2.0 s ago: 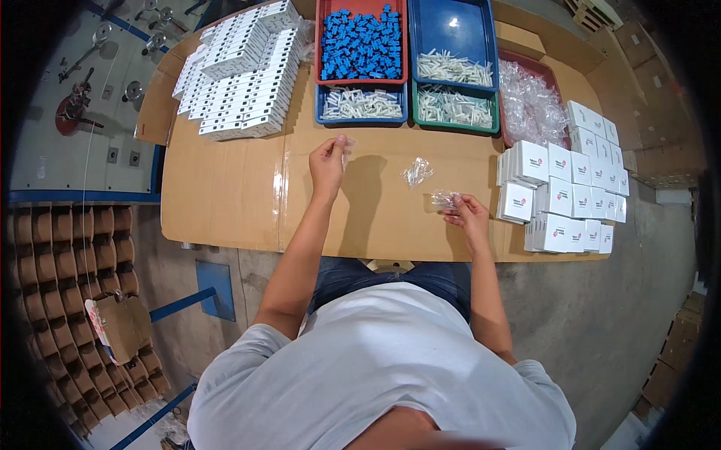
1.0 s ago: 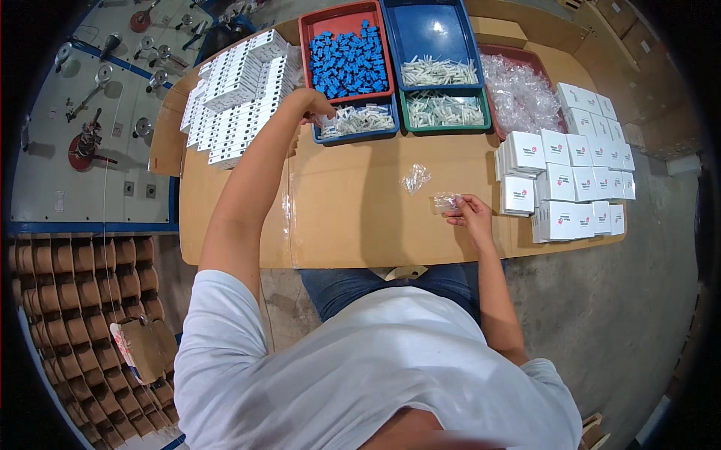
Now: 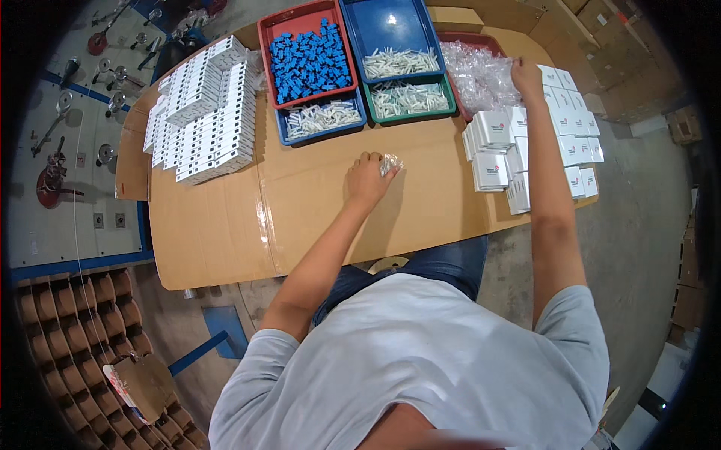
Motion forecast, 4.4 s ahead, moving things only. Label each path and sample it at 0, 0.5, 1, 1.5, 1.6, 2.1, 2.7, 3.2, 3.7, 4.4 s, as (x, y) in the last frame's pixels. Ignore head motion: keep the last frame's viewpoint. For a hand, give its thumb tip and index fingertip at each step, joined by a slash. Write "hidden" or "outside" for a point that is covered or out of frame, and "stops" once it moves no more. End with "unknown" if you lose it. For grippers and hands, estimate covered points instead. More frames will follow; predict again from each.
clear packet of small white parts: (391, 164) (389, 167) (406, 170) (412, 107) (408, 101) (407, 98) hidden hidden hidden hidden
left hand: (392, 170)/(379, 158) (386, 163)/(378, 154) (371, 188)/(358, 177) (309, 133)/(301, 132) (306, 132)/(301, 130) (328, 127)/(323, 127) (316, 160)/(313, 154) (289, 219)/(287, 214) (278, 214)/(268, 207) (286, 209)/(270, 207)
right hand: (510, 55)/(514, 57) (414, 146)/(411, 140) (408, 160)/(401, 157) (404, 96)/(407, 99) (398, 87)/(403, 94) (395, 92)/(399, 93) (385, 83)/(405, 86) (461, 59)/(465, 64) (372, 42)/(377, 34) (199, 110)/(196, 72)

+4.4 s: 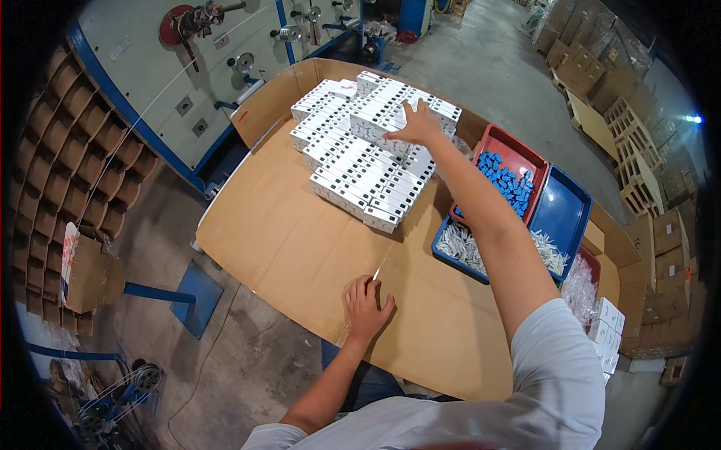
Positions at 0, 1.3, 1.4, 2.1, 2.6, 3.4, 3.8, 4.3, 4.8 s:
long row of white boxes: (403, 124) (396, 127) (396, 128) (407, 130) (426, 170) (443, 314) (431, 308) (431, 309) (426, 314)
left hand: (389, 296)/(378, 283) (376, 121)/(393, 131) (376, 117)/(395, 126) (387, 125)/(404, 130) (399, 186)/(405, 185) (428, 310)/(413, 295) (403, 300)/(386, 280) (363, 285)/(350, 271) (359, 288)/(344, 275)
right hand: (384, 139)/(406, 102) (390, 142)/(404, 108) (390, 139)/(405, 107) (400, 113)/(423, 107) (425, 164)/(444, 139) (467, 327)/(480, 313) (454, 322)/(476, 311) (465, 319)/(485, 308) (373, 199)/(382, 184)

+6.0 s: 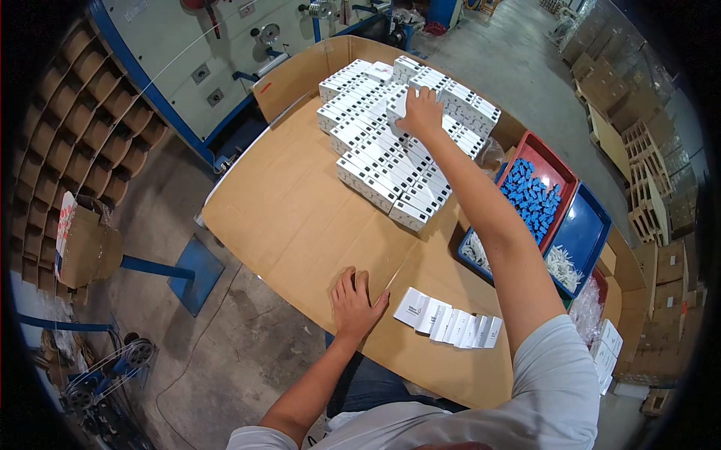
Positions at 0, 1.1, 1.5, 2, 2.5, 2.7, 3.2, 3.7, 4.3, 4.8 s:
short bunch of white boxes: (406, 110) (374, 69) (385, 82) stops
right hand: (399, 121)/(412, 90) (371, 76)/(372, 49) (385, 85)/(382, 57) (387, 87)/(383, 61) (381, 85)/(385, 61) (378, 80)/(389, 50) (379, 82)/(390, 49) (393, 65)/(389, 60) (397, 66)/(394, 61) (399, 65)/(394, 59)

